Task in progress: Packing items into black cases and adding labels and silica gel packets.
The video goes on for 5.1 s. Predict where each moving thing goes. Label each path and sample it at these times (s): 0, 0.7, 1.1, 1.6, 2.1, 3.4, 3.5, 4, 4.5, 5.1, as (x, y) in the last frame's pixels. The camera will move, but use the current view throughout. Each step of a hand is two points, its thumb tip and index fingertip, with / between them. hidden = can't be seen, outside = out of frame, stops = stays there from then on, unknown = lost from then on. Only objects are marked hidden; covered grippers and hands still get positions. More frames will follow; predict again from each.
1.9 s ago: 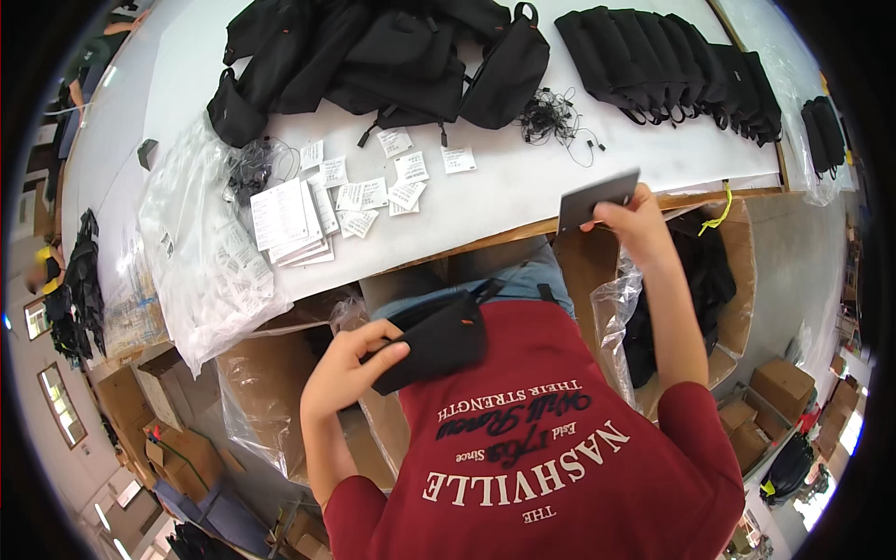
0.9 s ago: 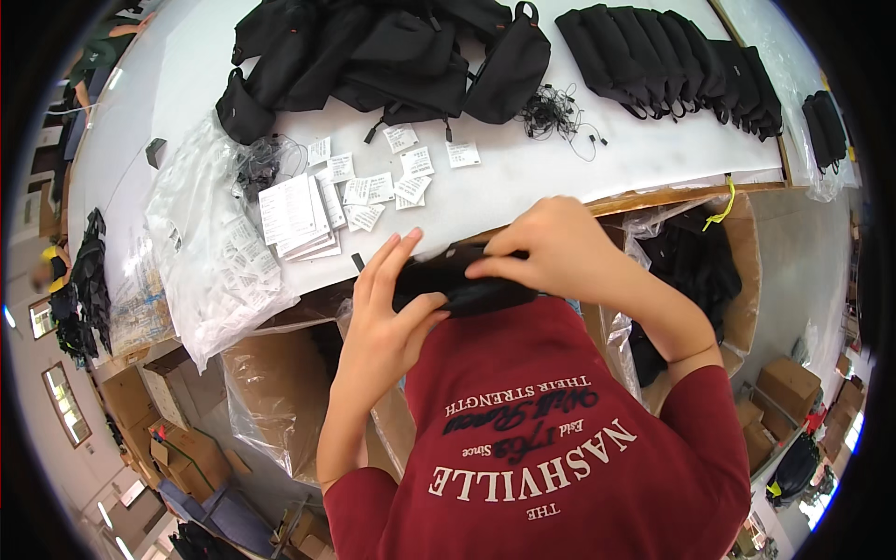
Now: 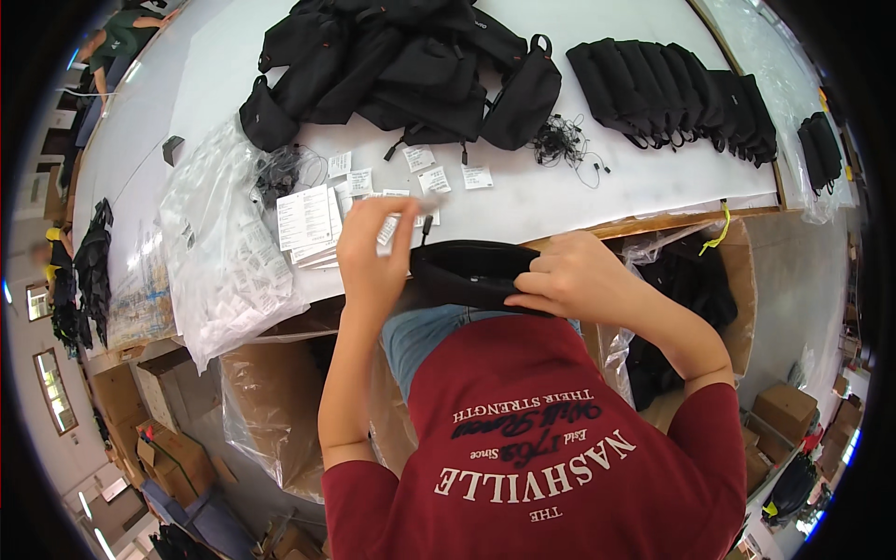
black zippered case: (473, 274) (397, 252) (442, 258) (403, 243) (427, 240) (714, 52) (718, 55) (718, 65) (702, 66) (726, 59)
left hand: (417, 212)/(411, 204) (399, 258)/(397, 235) (450, 270)/(441, 238) (395, 242)/(412, 226) (392, 251)/(418, 228) (380, 254)/(396, 255) (386, 258)/(402, 260) (410, 260)/(421, 261) (408, 262)/(419, 261) (401, 259)/(411, 259)
right hand: (519, 301)/(542, 290) (499, 232)/(483, 242) (499, 194)/(497, 145) (480, 292)/(471, 283) (495, 289)/(447, 253) (688, 94)/(705, 91) (692, 96)/(710, 94) (686, 105)/(706, 99) (685, 121)/(698, 102) (740, 121)/(749, 127)

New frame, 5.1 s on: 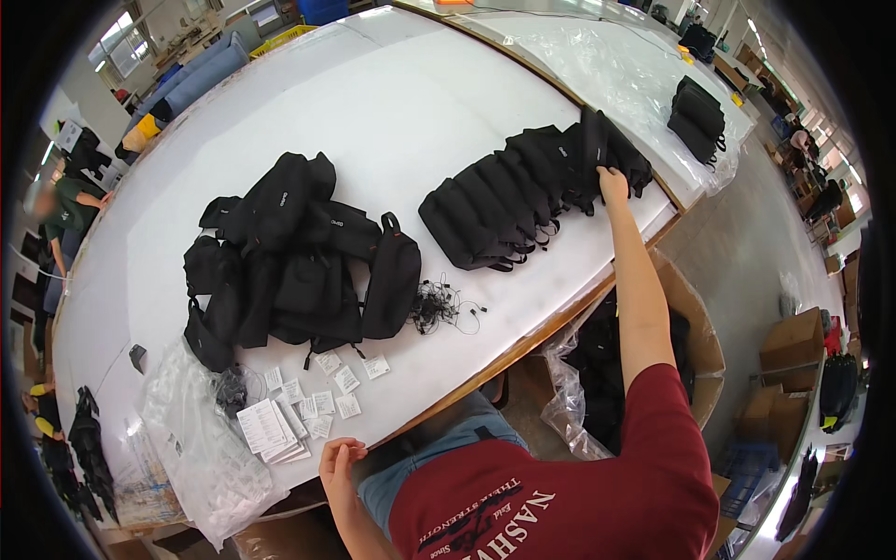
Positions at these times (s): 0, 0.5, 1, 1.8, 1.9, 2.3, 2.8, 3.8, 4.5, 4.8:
black zippered case: (594, 147) (561, 137) (544, 134) (535, 156) (540, 157) (540, 157) (540, 157) hidden hidden hidden
row of stacked black cases: (487, 207) (487, 207) (487, 207) (487, 207) (487, 207) (487, 207) (487, 207) (537, 179) (519, 187) (531, 173)
left hand: (343, 444)/(351, 441) (352, 436)/(361, 433) (359, 431)/(368, 428) (380, 425)/(389, 423) (380, 423)/(389, 421) (386, 423)/(395, 421) (389, 423)/(396, 421) (514, 207)/(484, 200) (505, 219)/(461, 199) (522, 200)/(495, 174)
right hand: (601, 161)/(613, 158) (569, 151)/(582, 131) (555, 151)/(559, 127) (539, 179)/(540, 152) (558, 155)/(573, 139) (561, 167)/(569, 155) (542, 166)/(549, 169) (582, 155)/(592, 141) (558, 165)/(565, 156) (565, 159)/(568, 135)

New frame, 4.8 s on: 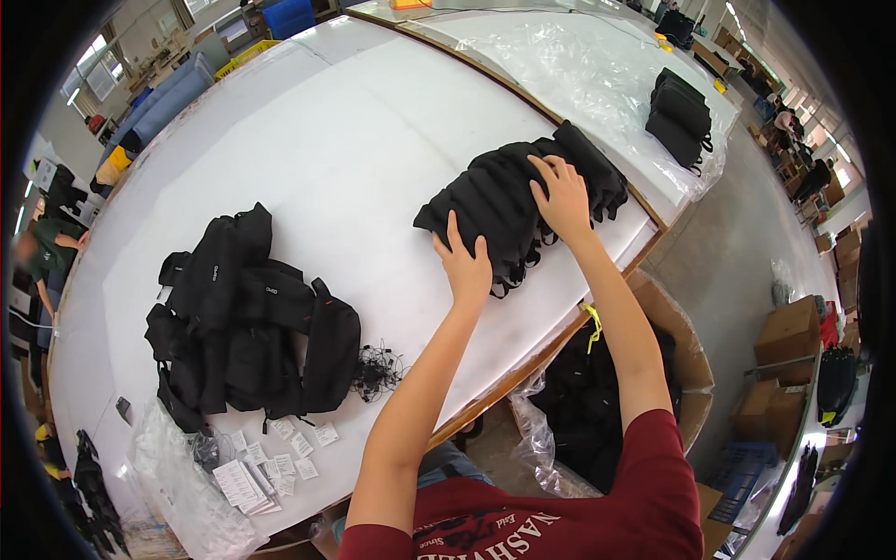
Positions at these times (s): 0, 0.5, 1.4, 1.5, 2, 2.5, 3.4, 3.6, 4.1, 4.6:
row of stacked black cases: (490, 207) (489, 213) (473, 231) stops
black tag string: hidden (418, 384) (429, 368) (439, 361) (444, 347) (393, 380) (352, 445) (364, 437) (339, 451) (327, 477)
black and white tag card: (235, 483) (235, 483) (235, 483) (235, 483) (241, 475) (230, 468) (248, 481) (243, 485) (283, 488) (304, 496)
left hand: (481, 238)/(449, 211) (455, 289)/(431, 258) (261, 511)/(262, 503) (235, 508)/(231, 500) (259, 487)/(232, 487) (239, 476)/(235, 473) (253, 480)/(232, 484) (251, 480)/(229, 486) (308, 485)/(277, 460) (318, 483)/(305, 479)
right hand: (532, 186)/(534, 156) (517, 191)/(522, 166) (445, 370)/(454, 362) (465, 357)/(474, 352) (466, 346)/(470, 336) (404, 388)/(414, 393) (364, 434)/(369, 435) (377, 426)/(380, 425) (340, 455)/(340, 447) (326, 477)/(328, 470)

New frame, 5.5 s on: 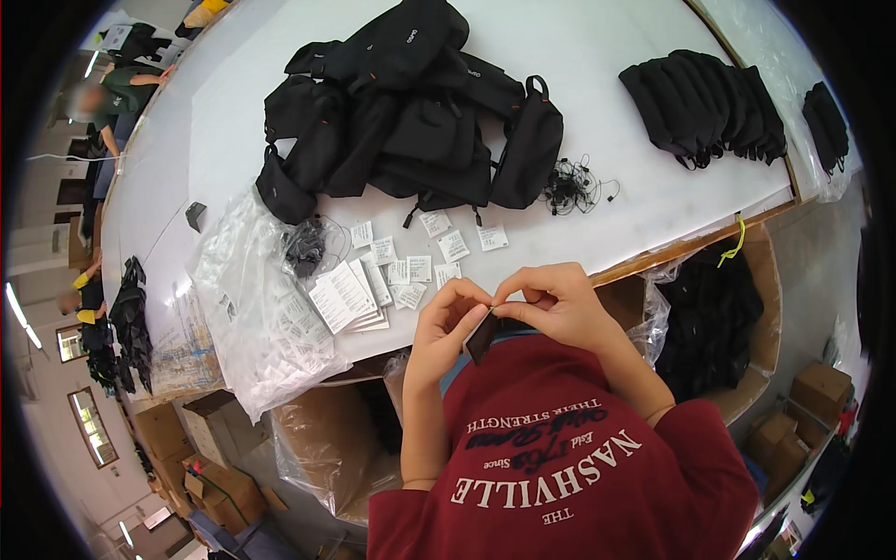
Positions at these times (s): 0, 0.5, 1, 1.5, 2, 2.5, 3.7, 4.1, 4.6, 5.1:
black tag string: (493, 307) (497, 268) (527, 264) (537, 267) (547, 275) (524, 267) (458, 342) (478, 352) (491, 346) (493, 343)
black and white tag card: (482, 336) (501, 254) (519, 268) (533, 272) (540, 284) (523, 282) (487, 319) (481, 328) (495, 332) (507, 343)
black zippered case: (430, 133) (430, 133) (438, 131) (458, 179) (457, 238) (425, 258) (419, 284) stops
black zippered case with white logo: hidden hidden hidden (437, 265) (400, 283) stops
left hand: (483, 308)/(487, 302) (482, 269)/(487, 269) (423, 147)/(419, 111) (388, 172)/(361, 148) (479, 254)/(466, 226) (495, 301)/(497, 279) (434, 362)/(431, 358) (458, 364)/(462, 358) (467, 367)/(473, 365) (485, 353)/(484, 355)
right hand: (501, 311)/(503, 300) (510, 283)/(511, 279) (527, 283)/(528, 285) (539, 284)/(543, 287) (552, 289)/(557, 293) (531, 287)/(536, 286) (498, 330)/(501, 323) (497, 343)/(497, 335) (518, 336)/(513, 334) (504, 331)/(500, 332)

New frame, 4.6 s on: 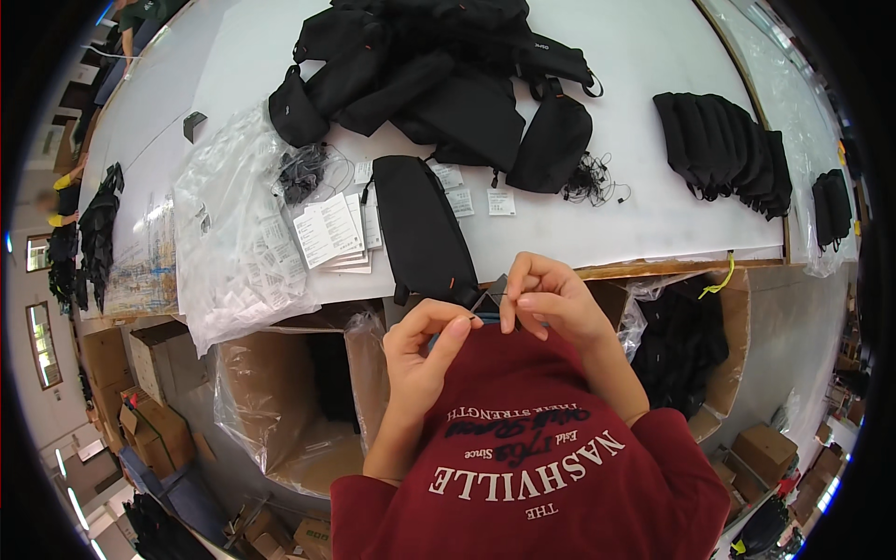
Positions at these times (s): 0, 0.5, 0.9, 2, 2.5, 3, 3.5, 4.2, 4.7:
black and white tag card: (493, 295) (503, 309) (510, 319) hidden hidden hidden (530, 347) (553, 300) (546, 318)
black zippered case: (423, 231) (423, 231) (423, 231) (431, 238) (484, 284) (480, 300) (477, 300) (482, 249) (467, 258)
left hand: (462, 323)/(467, 323) (482, 313)/(479, 315) (487, 310)/(484, 307) (530, 356)/(532, 348) (451, 307)/(458, 295) (457, 316)/(473, 298) (452, 329)/(467, 310) (472, 283)/(486, 270) (465, 284)/(456, 275)
right hand: (521, 301)/(515, 299) (507, 293)/(501, 294) (500, 292)/(501, 300) (468, 240)/(470, 256) (503, 278)/(513, 272) (505, 313)/(515, 305) (501, 286)/(508, 278) (561, 273)/(564, 253) (548, 319)/(563, 307)

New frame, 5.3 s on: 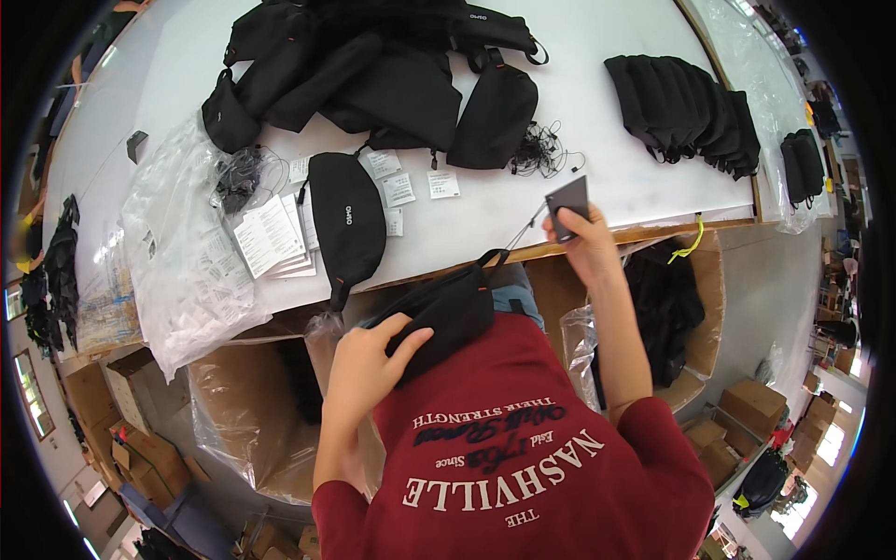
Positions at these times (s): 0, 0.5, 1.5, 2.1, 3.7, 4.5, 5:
black and white tag card: (567, 207) (528, 179) (439, 278) hidden hidden hidden hidden
black zippered case: (437, 316) (446, 332) (449, 305) (457, 314) (407, 226) (413, 230) (419, 230)
left hand: (426, 332)/(409, 331) (455, 360)/(436, 354) (432, 337)/(425, 323) (438, 315)/(432, 310) (421, 254)/(412, 214) (406, 228)/(423, 211) (392, 233)/(406, 211)
right hand: (558, 211)/(553, 206) (534, 171)/(520, 193) (442, 298)/(492, 290) (480, 340)/(496, 320) (522, 224)/(506, 242) (474, 304)/(479, 294) (479, 297)/(448, 261)

